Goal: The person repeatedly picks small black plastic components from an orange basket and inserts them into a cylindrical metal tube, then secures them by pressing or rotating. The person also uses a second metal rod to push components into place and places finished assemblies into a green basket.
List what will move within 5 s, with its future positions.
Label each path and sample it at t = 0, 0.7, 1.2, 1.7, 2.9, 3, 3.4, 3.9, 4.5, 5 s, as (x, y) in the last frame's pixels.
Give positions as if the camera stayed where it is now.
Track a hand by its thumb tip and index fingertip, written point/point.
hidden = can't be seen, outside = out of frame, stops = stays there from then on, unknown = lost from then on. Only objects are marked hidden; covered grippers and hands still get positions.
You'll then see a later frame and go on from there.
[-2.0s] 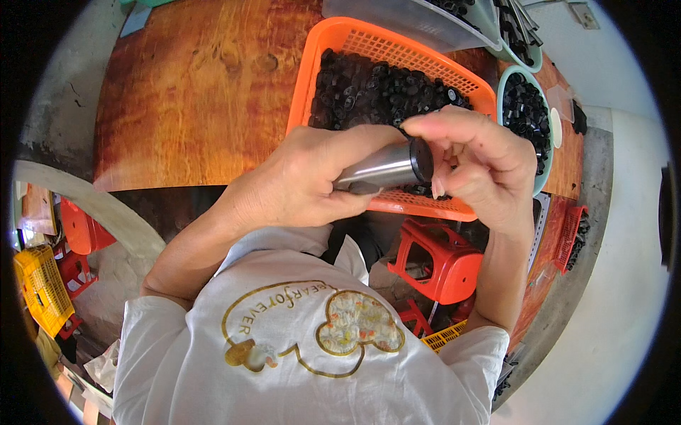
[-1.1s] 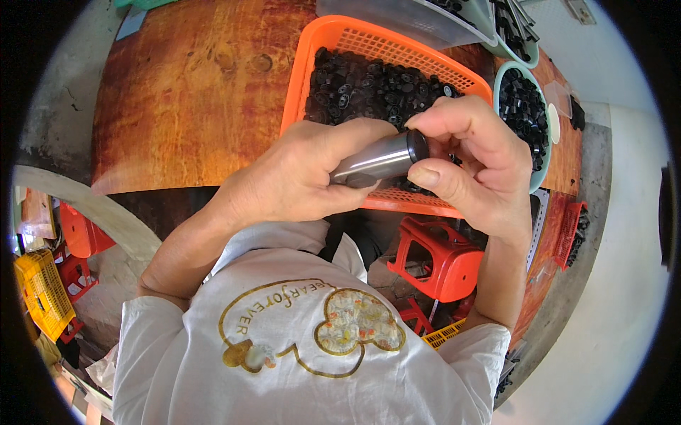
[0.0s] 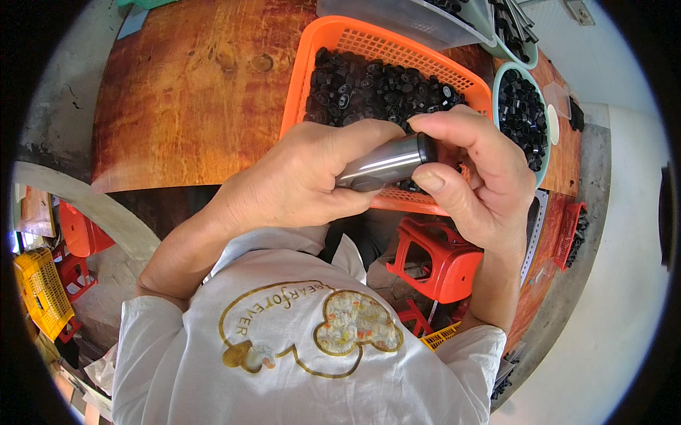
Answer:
gray metal tube with black end cap and button: (360, 173) (362, 173) (359, 174) (360, 166) (369, 170) (364, 165) (356, 175) (361, 189) (367, 189) (387, 144)
left hand: (379, 189)/(404, 143) (388, 197)/(402, 147) (388, 203)/(400, 146) (376, 183)/(396, 136) (375, 181)/(392, 129) (369, 178)/(390, 127) (367, 189)/(399, 135) (373, 202)/(409, 158) (376, 218)/(419, 180) (306, 116)/(371, 115)
right hand: (413, 176)/(418, 124) (417, 186)/(422, 133) (428, 179)/(417, 130) (427, 173)/(427, 121) (412, 168)/(432, 157) (407, 169)/(431, 159) (404, 208)/(411, 124) (406, 221)/(420, 142) (422, 222)/(434, 152) (465, 158)/(486, 118)

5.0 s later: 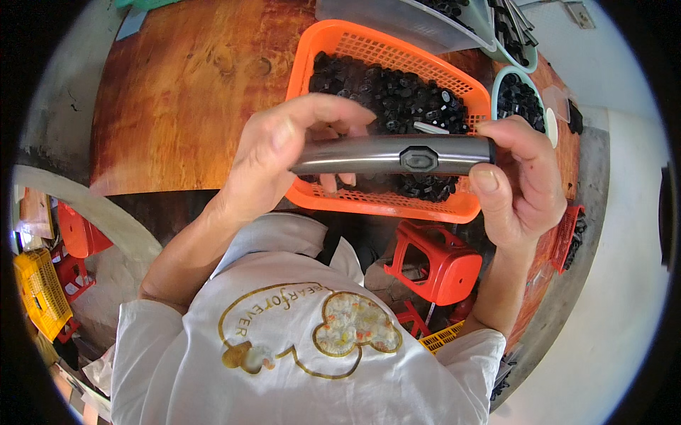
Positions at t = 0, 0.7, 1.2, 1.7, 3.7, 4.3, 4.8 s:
gray metal tube with black end cap and button: (385, 155) (386, 177) (376, 189) (374, 188) (373, 181) (388, 194) (382, 177)
left hand: (304, 129)/(369, 123) (348, 183)/(359, 154) (342, 133)/(350, 159) (337, 134)/(344, 156) (356, 210)/(372, 170) (371, 221)/(385, 180) (335, 190)/(360, 144)
right hand: (463, 169)/(485, 128) (441, 228)/(475, 157) (423, 258)/(458, 182) (422, 244)/(453, 176) (620, 202)/(555, 83) (621, 127)/(500, 24) (557, 136)/(486, 51)

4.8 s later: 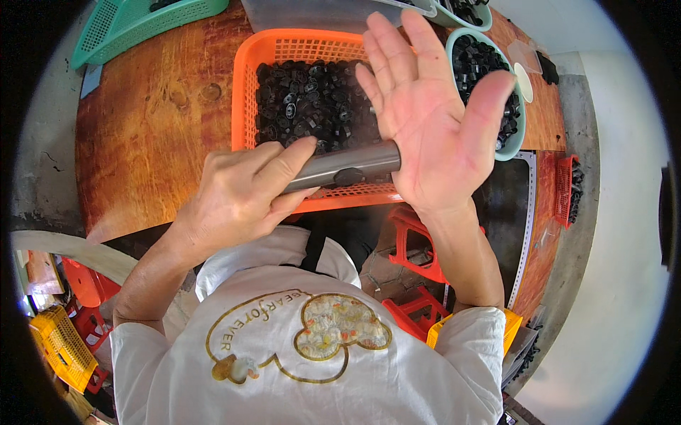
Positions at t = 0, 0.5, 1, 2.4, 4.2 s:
gray metal tube with black end cap and button: (328, 170) (314, 205) (296, 241) (316, 168) (318, 169)
left hand: (294, 193)/(305, 143) (279, 236)/(312, 230) (304, 279)/(335, 225) (338, 197)/(352, 141) (331, 198)/(334, 181)
right hand: (511, 81)/(401, 14) (431, 327)/(347, 42) (396, 351)/(328, 129) (329, 187)/(400, 40) (360, 168)/(360, 114)

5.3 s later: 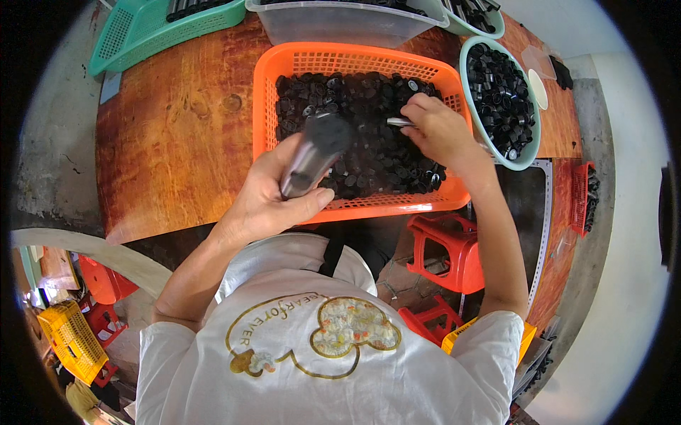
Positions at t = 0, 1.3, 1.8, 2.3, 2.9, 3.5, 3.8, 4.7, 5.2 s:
gray metal tube with black end cap and button: (303, 172) (309, 164) (309, 166) (312, 169) (308, 169) (308, 161) (307, 163) (331, 184) (331, 181)
short silver metal rod tool: (403, 122) (403, 125) (412, 138) (410, 135) (424, 133) (433, 134) (438, 135) (441, 154) (442, 148)
left hand: (327, 195)/(315, 177) (333, 188)/(319, 159) (331, 190)/(318, 163) (333, 192)/(318, 163) (332, 192)/(313, 155) (332, 183)/(315, 151) (331, 182)/(315, 154) (336, 193)/(334, 170) (338, 193)/(334, 170)
right hand: (409, 127)/(411, 114) (406, 131)/(413, 113) (420, 145)/(422, 133) (417, 145)/(417, 132) (429, 140)/(439, 136) (412, 154)/(418, 142) (435, 149)/(447, 139) (446, 185)/(421, 130) (441, 178)/(425, 133)

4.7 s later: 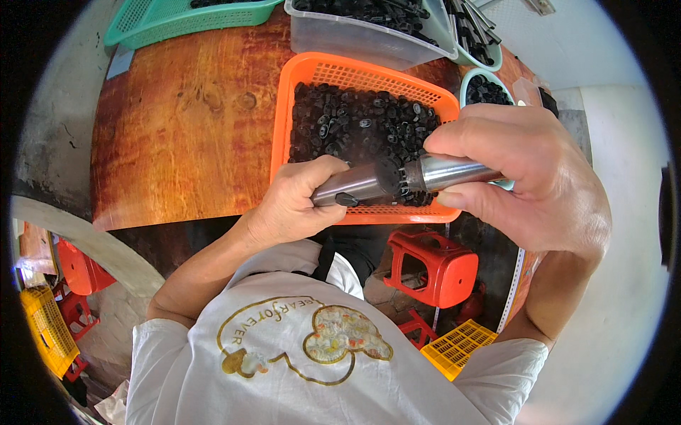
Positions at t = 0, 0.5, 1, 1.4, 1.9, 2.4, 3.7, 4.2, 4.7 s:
gray metal tube with black end cap and button: (344, 189) (344, 187) (346, 189) (349, 185) (348, 184) (344, 182) (342, 182) (345, 181) (334, 158)
short silver metal rod tool: (460, 170) (458, 166) (457, 172) (454, 172) (451, 164) (444, 158) (428, 154) (434, 152) (492, 141)
left hand: (347, 199)/(349, 177) (348, 198)/(348, 176) (342, 199)/(345, 173) (339, 195)/(343, 169) (349, 195)/(346, 168) (350, 194)/(345, 167) (342, 190)/(343, 167) (339, 190)/(342, 162) (330, 171)/(330, 148)
right hand: (460, 194)/(448, 150) (455, 190)/(446, 152) (454, 198)/(442, 158) (461, 189)/(449, 153) (449, 192)/(434, 148) (454, 184)/(429, 132) (430, 178)/(427, 146) (432, 180)/(434, 155) (480, 164)/(469, 141)

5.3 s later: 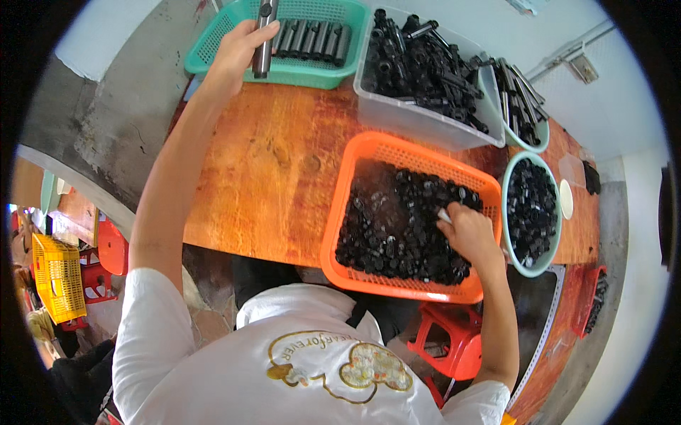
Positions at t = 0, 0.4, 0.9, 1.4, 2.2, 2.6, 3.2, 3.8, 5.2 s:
short silver metal rod tool: (445, 216) (442, 227) (445, 231) (447, 230) stops
left hand: (276, 24)/(271, 34) (270, 27)/(258, 32) (270, 32)/(259, 38) (272, 31)/(260, 37) (278, 19)/(271, 13) (384, 227)/(381, 217) (391, 263)/(391, 259) (374, 252)/(377, 248) (375, 248)/(379, 246)
right hand: (443, 223)/(455, 219) (440, 233)/(452, 230) (446, 239)/(455, 227) (450, 237)/(457, 227) (433, 203)/(437, 198) (466, 97)/(466, 91) (490, 75)/(490, 69) (516, 86)/(531, 85) (501, 108)/(520, 114)

